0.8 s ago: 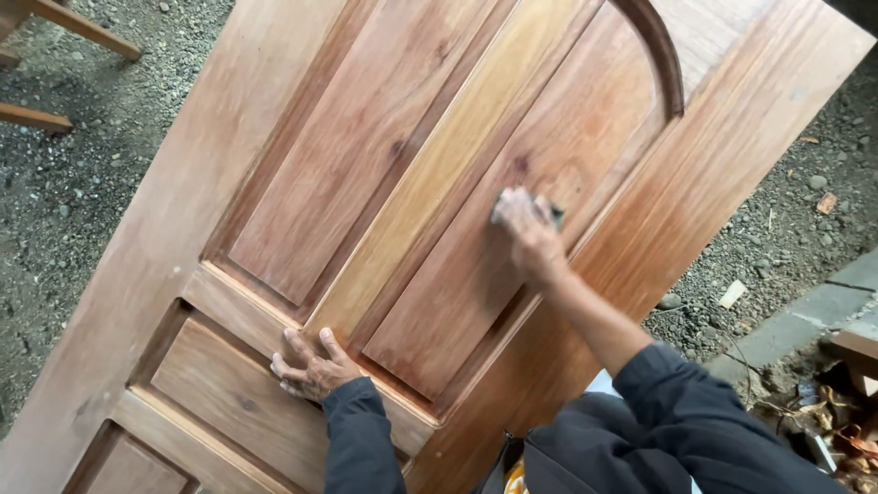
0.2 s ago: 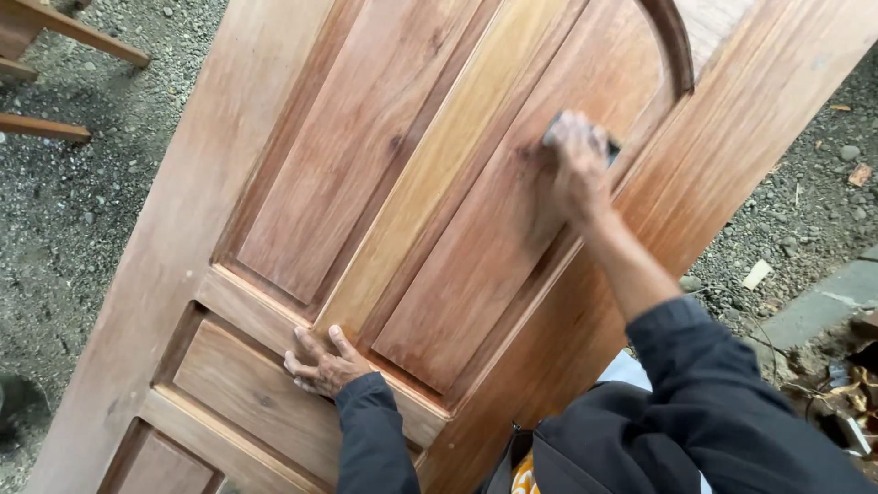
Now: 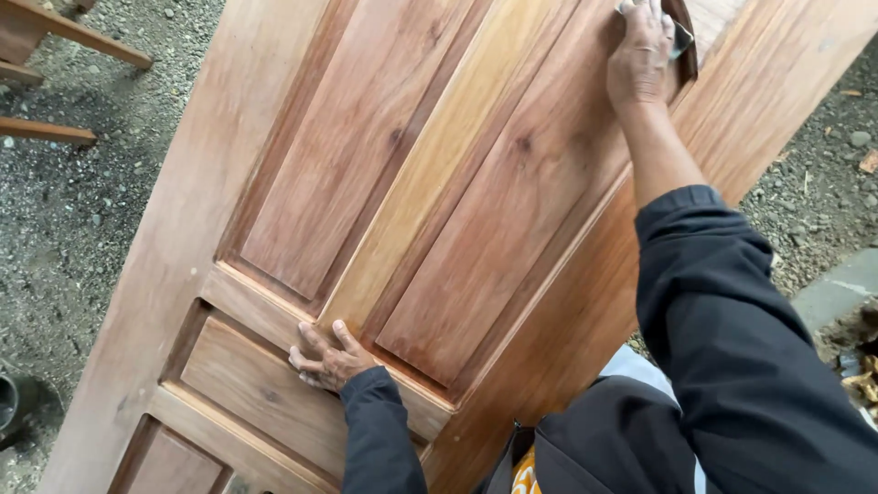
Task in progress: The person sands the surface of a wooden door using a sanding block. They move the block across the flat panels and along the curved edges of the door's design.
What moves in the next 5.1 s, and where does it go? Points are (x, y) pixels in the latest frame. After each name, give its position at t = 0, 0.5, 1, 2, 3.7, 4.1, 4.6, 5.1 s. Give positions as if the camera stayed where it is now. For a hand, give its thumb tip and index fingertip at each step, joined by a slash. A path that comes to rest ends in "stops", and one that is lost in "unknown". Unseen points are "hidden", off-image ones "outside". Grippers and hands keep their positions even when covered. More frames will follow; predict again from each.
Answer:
dark gray sanding block: (658, 27) (629, 93) (622, 141) (603, 181) (453, 204) (433, 187) (361, 311) (346, 337)
left hand: (336, 320)/(300, 324) (338, 324)/(303, 328) (337, 325)/(301, 330) (339, 324)/(301, 328) (322, 340)/(297, 336) (326, 335)/(293, 341) (323, 368)/(297, 367) (323, 381)/(297, 373)
right hand: (635, 43)/(626, 9) (622, 113)/(607, 71) (616, 159)/(599, 118) (592, 192)/(578, 160) (470, 216)/(435, 201) (430, 205)/(413, 205) (375, 321)/(345, 334) (369, 341)/(337, 362)

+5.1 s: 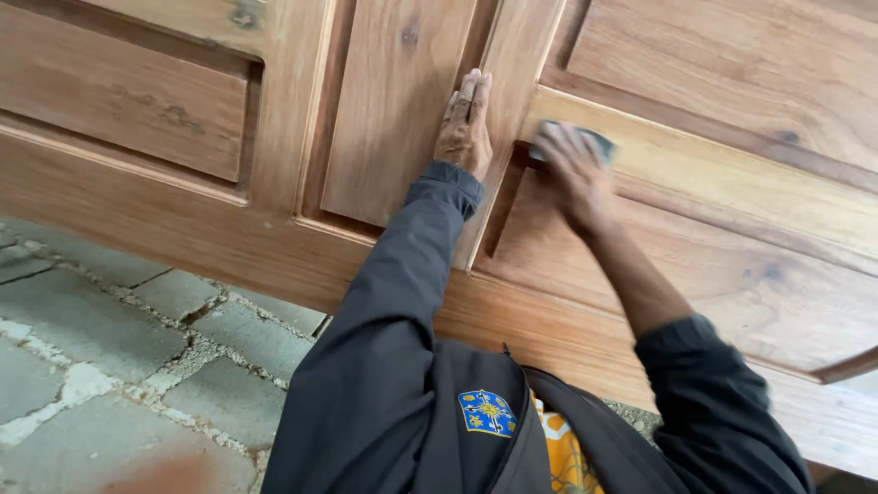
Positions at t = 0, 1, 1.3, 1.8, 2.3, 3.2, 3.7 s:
dark gray sanding block: (572, 145) (583, 116) (612, 137) (632, 141) (754, 177) (772, 185) (811, 195)
left hand: (473, 114)/(484, 77) (490, 108)/(485, 75) (490, 108)/(487, 76) (490, 109)/(489, 75) (499, 111)/(500, 74) (527, 113)/(531, 79) (548, 106)/(535, 75)
right hand: (563, 172)/(538, 141) (542, 153)/(550, 114) (584, 153)/(582, 126) (600, 153)/(612, 118) (690, 170)/(721, 153) (747, 202)/(760, 164) (796, 211)/(834, 177)

